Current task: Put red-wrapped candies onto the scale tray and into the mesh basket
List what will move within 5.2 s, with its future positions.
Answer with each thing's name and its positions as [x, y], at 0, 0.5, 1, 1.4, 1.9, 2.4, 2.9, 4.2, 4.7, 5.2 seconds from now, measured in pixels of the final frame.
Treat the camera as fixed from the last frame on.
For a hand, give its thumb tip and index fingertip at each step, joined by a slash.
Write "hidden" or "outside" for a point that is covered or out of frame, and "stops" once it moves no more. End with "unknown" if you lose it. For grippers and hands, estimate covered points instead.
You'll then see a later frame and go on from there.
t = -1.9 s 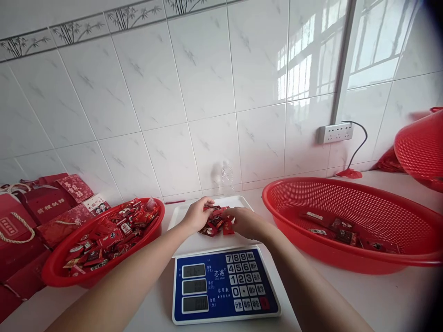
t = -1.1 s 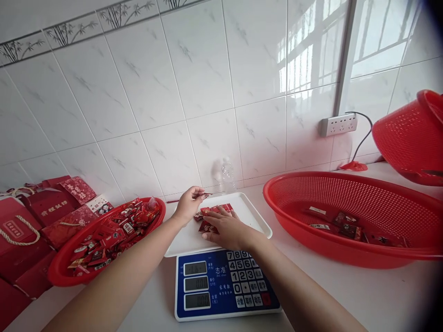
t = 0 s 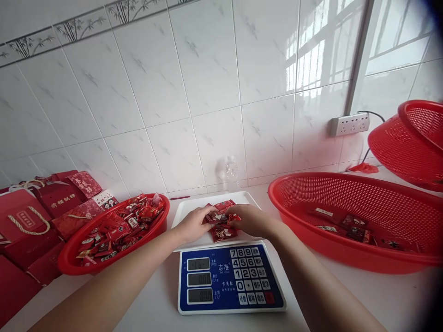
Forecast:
left hand: [212, 225]/[222, 212] [229, 230]/[230, 208] [235, 230]/[228, 206] [233, 225]/[224, 209] [214, 210]/[213, 201] [209, 217]/[208, 207] [218, 224]/[216, 210] [157, 217]/[157, 217] [144, 231]/[142, 232] [139, 244]/[141, 236]
right hand: [233, 222]/[223, 219] [238, 213]/[229, 209] [236, 212]/[228, 204] [232, 211]/[227, 210] [229, 216]/[223, 207] [214, 227]/[212, 232] [217, 225]/[214, 224] [229, 215]/[224, 206] [227, 217]/[220, 208] [228, 216]/[220, 208]

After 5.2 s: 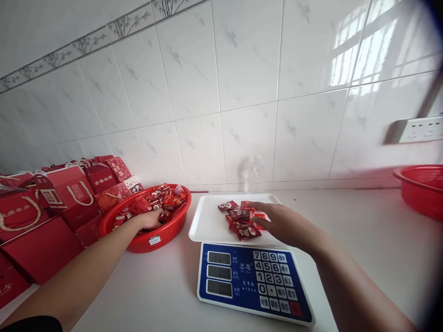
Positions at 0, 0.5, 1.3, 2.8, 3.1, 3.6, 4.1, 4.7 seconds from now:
bunch of red-wrapped candies: [244, 222] [244, 222] [244, 222] [240, 219] [251, 213] [262, 206] [362, 223] [390, 239]
few red-wrapped candies: hidden hidden hidden [250, 204] [250, 204] [250, 204] [250, 204] [238, 212]
handful of red and gold candies: [163, 217] [179, 212] [227, 198] [198, 196] [199, 197] [194, 195] [192, 195] [185, 193]
right hand: [255, 215]/[245, 206] [269, 211]/[263, 202] [246, 198]/[240, 185] [235, 233]/[234, 204] [250, 219]/[243, 204] [264, 198]/[256, 191] [351, 205]/[350, 196] [223, 209]/[234, 195]

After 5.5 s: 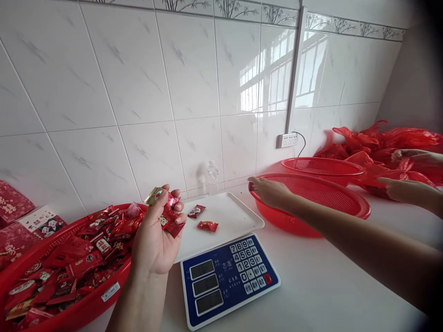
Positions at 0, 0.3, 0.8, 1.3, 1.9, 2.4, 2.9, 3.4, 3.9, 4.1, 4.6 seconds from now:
few red-wrapped candies: [253, 186] [269, 195] hidden hidden hidden hidden hidden hidden hidden hidden hidden
pair of small red candies: [202, 219] [202, 219] [200, 214] [198, 218] [268, 181] hidden hidden hidden hidden hidden hidden
handful of red and gold candies: [168, 210] [171, 211] [166, 210] [168, 211] [185, 216] [200, 215] [191, 224] [200, 214] [199, 216] [201, 223] [204, 216]
small red candy packet: hidden hidden hidden hidden hidden hidden hidden [207, 213] [218, 215] [217, 222] [217, 222]
left hand: [167, 193]/[167, 188] [172, 192]/[172, 188] [165, 191]/[164, 187] [167, 192]/[167, 187] [189, 198]/[187, 199] [207, 202]/[208, 205] [193, 214]/[187, 208] [214, 217]/[203, 196] [207, 224]/[198, 196] [207, 226]/[209, 218] [202, 225]/[214, 218]
right hand: [255, 190]/[249, 182] [262, 199]/[257, 188] [208, 220]/[199, 214] [194, 221]/[190, 221] [264, 180]/[265, 181] [207, 204]/[204, 208] [224, 206]/[220, 203] [207, 216]/[205, 209] [220, 218]/[223, 220] [223, 216]/[220, 215] [222, 215]/[214, 221]

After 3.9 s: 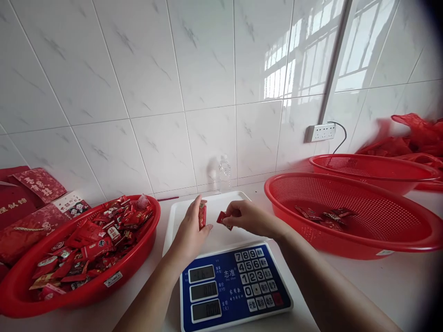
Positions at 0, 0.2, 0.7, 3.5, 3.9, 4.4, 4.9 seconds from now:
large red cartoon candy packet: hidden hidden hidden [124, 210] [190, 203] [184, 212] [200, 221]
red and black wrapped candy: hidden hidden hidden hidden [222, 203] [230, 222] [230, 222]
left hand: [209, 225]/[202, 195] [209, 228]/[213, 219] [204, 226]/[219, 220] [131, 202]/[135, 200] [202, 203]/[197, 198] [187, 212]/[185, 203] [201, 220]/[201, 207]
right hand: [224, 221]/[227, 224] [228, 219]/[226, 217] [227, 218]/[218, 222] [219, 221]/[210, 214] [223, 199]/[219, 191] [230, 211]/[226, 205] [209, 216]/[205, 213]

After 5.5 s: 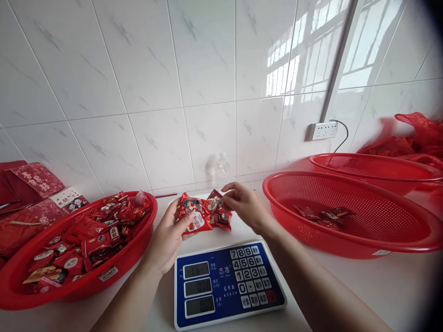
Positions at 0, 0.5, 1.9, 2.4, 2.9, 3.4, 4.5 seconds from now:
large red cartoon candy packet: [194, 215] [203, 231] [201, 219] [202, 221] [202, 220] [202, 219] [193, 222]
dark red wrapped candy: [217, 196] [228, 191] [219, 203] stops
left hand: [194, 210]/[190, 197] [206, 230]/[209, 224] [204, 229]/[206, 217] [205, 230]/[206, 218] [210, 233]/[210, 222] [201, 221]/[205, 217] [187, 216]/[188, 211]
right hand: [222, 198]/[222, 194] [236, 192]/[228, 194] [226, 209]/[220, 201] [216, 215]/[210, 213] [218, 208]/[214, 201] [221, 203]/[217, 203] [359, 252]/[319, 222]

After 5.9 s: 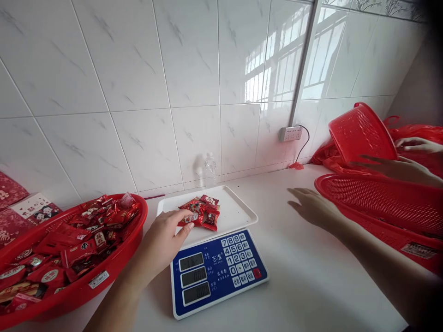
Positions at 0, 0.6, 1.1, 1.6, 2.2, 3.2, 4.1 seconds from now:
red and black wrapped candy: [210, 219] [210, 220] [210, 220] [215, 217] [215, 207] [201, 208] [196, 210]
left hand: [192, 222]/[195, 214] [197, 232]/[198, 216] [198, 232]/[200, 220] [195, 228]/[196, 220] [197, 223]/[197, 217] [199, 213]/[204, 211] [202, 218]/[204, 208]
right hand: [290, 198]/[288, 189] [203, 219]/[197, 210] [206, 223]/[198, 217] [216, 220]/[211, 218] [213, 213]/[209, 205] [201, 201]/[206, 211] [200, 206]/[203, 213]

